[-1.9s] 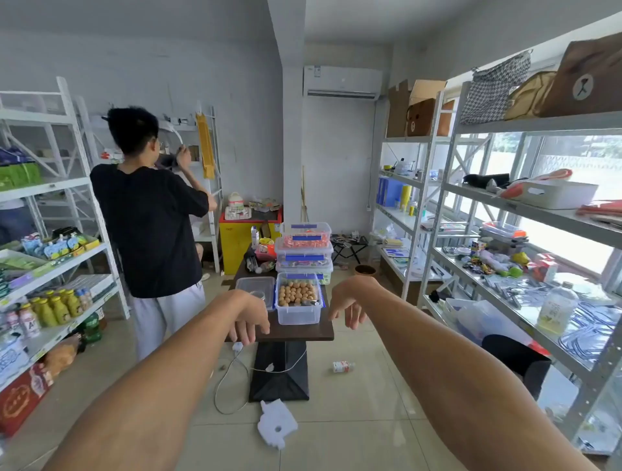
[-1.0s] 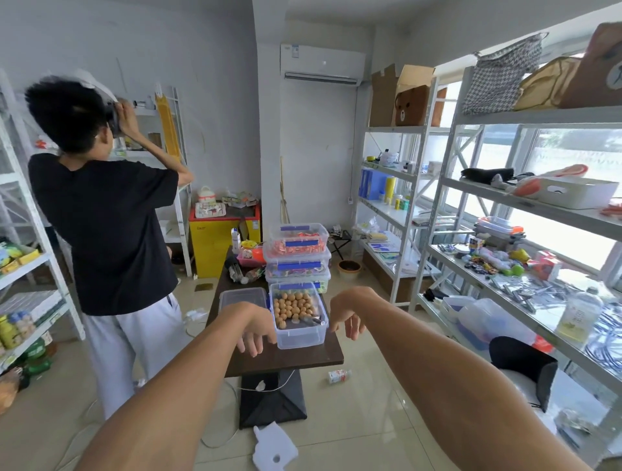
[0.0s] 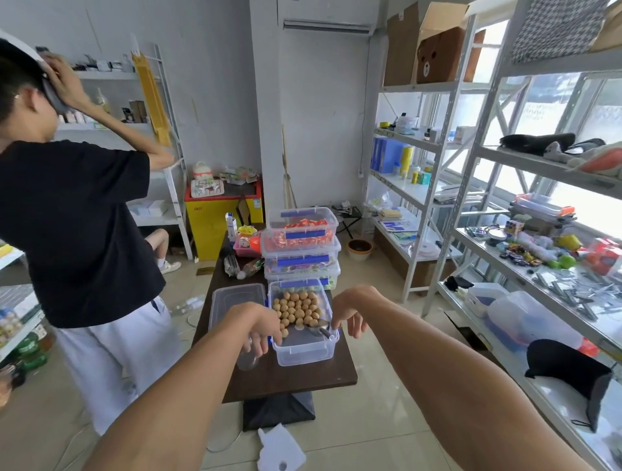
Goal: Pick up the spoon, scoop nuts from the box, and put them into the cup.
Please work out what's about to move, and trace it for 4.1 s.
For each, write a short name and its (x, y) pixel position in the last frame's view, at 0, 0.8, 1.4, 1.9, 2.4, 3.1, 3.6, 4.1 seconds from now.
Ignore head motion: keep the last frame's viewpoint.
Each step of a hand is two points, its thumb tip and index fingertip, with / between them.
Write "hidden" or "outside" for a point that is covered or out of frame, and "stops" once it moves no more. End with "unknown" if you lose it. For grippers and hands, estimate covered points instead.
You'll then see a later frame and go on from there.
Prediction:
metal scoop: (323, 329) (323, 329) (323, 329) (315, 321) (300, 312) (310, 309) (287, 314) (269, 319)
scoopful of walnuts: hidden hidden hidden hidden hidden (306, 310) (280, 317) (264, 325)
left hand: (280, 344)/(272, 338) (277, 308)/(268, 311) (279, 316)/(274, 322) (287, 332)/(283, 336) (283, 328)/(282, 327) (266, 363)/(265, 364) (232, 352)/(234, 353) (238, 352)/(240, 353)
right hand: (335, 330)/(344, 325) (316, 291)/(323, 293) (313, 309)/(321, 314) (312, 328)/(318, 327) (296, 306)/(302, 311) (303, 312)/(313, 318) (303, 317)/(308, 311) (293, 306)/(293, 304)

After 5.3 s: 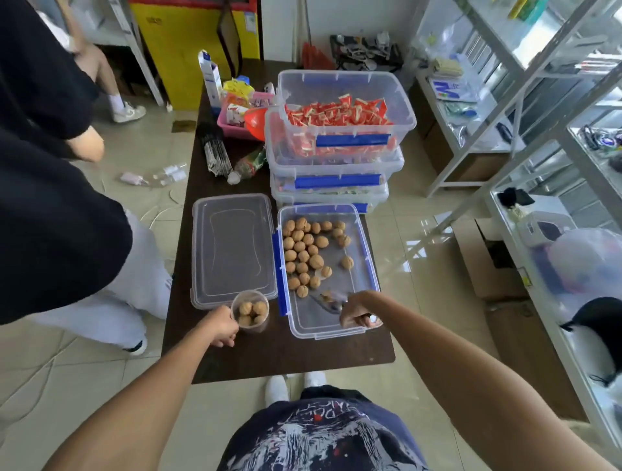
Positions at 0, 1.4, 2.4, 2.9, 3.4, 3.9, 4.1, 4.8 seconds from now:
metal scoop: (332, 303) (325, 251) (286, 283) (292, 282) (332, 278) (340, 252) (332, 240) (337, 244)
scoopful of walnuts: hidden (318, 246) (281, 284) (251, 311) stops
left hand: (229, 330)/(233, 336) (231, 334)/(235, 337) (229, 332)/(238, 337) (234, 328)/(241, 336) (235, 336)/(243, 339) (237, 344)/(245, 346) (234, 348)/(244, 347) (227, 346)/(237, 346)
right hand: (348, 326)/(361, 325) (334, 272)/(339, 264) (322, 280)/(325, 272) (328, 274)/(332, 266) (338, 301)/(352, 303) (327, 274)/(336, 276) (324, 262)/(331, 262) (335, 273)/(348, 268)

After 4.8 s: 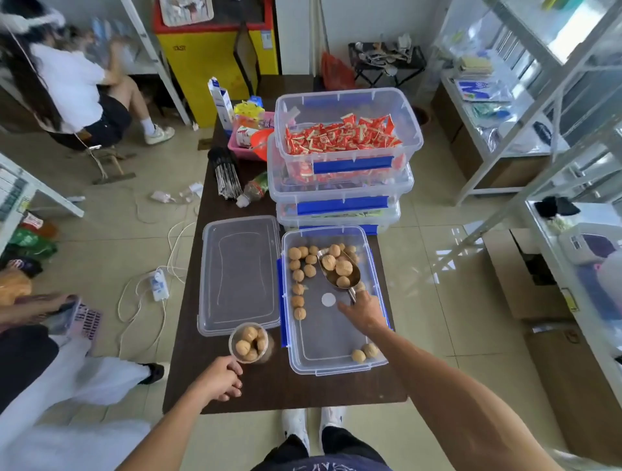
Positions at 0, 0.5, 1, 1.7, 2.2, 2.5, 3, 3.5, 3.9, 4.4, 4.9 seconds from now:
metal scoop: (341, 272) (301, 304) (286, 326) (322, 307) (317, 298) (312, 273) (315, 272) (326, 275) (322, 286) (281, 327) (289, 320)
single walnut: hidden (274, 285) (249, 236) stops
left hand: (227, 378)/(237, 378) (227, 366)/(238, 365) (229, 359)/(238, 362) (229, 363)/(240, 356) (234, 369)/(242, 368) (231, 374)/(241, 371) (229, 376)/(239, 370) (226, 367)/(239, 358) (228, 365)/(238, 361) (229, 365)/(241, 366) (231, 360)/(239, 365)
right hand: (337, 304)/(353, 297) (325, 328)/(337, 319) (322, 333)/(328, 321) (349, 338)/(357, 318) (332, 329)/(331, 323) (321, 299)/(321, 294) (322, 297)/(328, 296) (339, 303)/(342, 298) (345, 311)/(351, 307) (323, 332)/(327, 321) (333, 315)/(331, 306)

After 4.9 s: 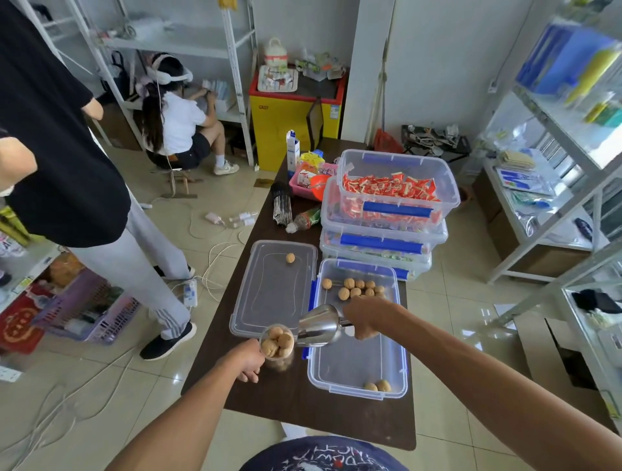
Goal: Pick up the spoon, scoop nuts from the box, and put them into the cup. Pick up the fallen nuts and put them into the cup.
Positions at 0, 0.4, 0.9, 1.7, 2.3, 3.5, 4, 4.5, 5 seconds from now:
metal scoop: (320, 325) (301, 333) (301, 288) (300, 280) (299, 278) (343, 300) (362, 337) (370, 341) (360, 331)
single walnut: (290, 258) (290, 258) (290, 258) (290, 258) (290, 256) (337, 290) (349, 322) hidden hidden
left hand: (258, 354)/(263, 362) (260, 352)/(264, 361) (242, 355)/(252, 361) (246, 302)/(253, 308) (276, 256)/(284, 252) (321, 279)/(330, 281) (268, 320)/(277, 323) (250, 341)/(256, 342) (226, 339)/(231, 343)
right hand: (360, 329)/(359, 322) (344, 347)/(339, 339) (306, 307)/(307, 310) (296, 289)/(299, 293) (296, 295)/(300, 296) (341, 325)/(347, 329) (362, 358)/(370, 356) (370, 366)/(372, 365) (355, 341)/(368, 333)

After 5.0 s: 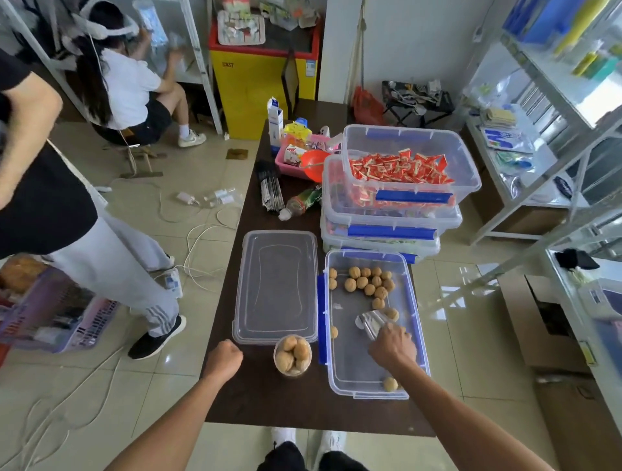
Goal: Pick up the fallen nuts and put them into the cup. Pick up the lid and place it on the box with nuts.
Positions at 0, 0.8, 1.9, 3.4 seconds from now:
clear plastic lid: (277, 286) (276, 282) (278, 290) (374, 323)
left hand: (233, 355)/(238, 358) (251, 304)/(238, 294) (246, 317)/(233, 306) (366, 351)/(344, 348)
right hand: (375, 344)/(385, 332) (284, 298)/(301, 301) (314, 287)/(331, 289) (395, 348)/(418, 330)

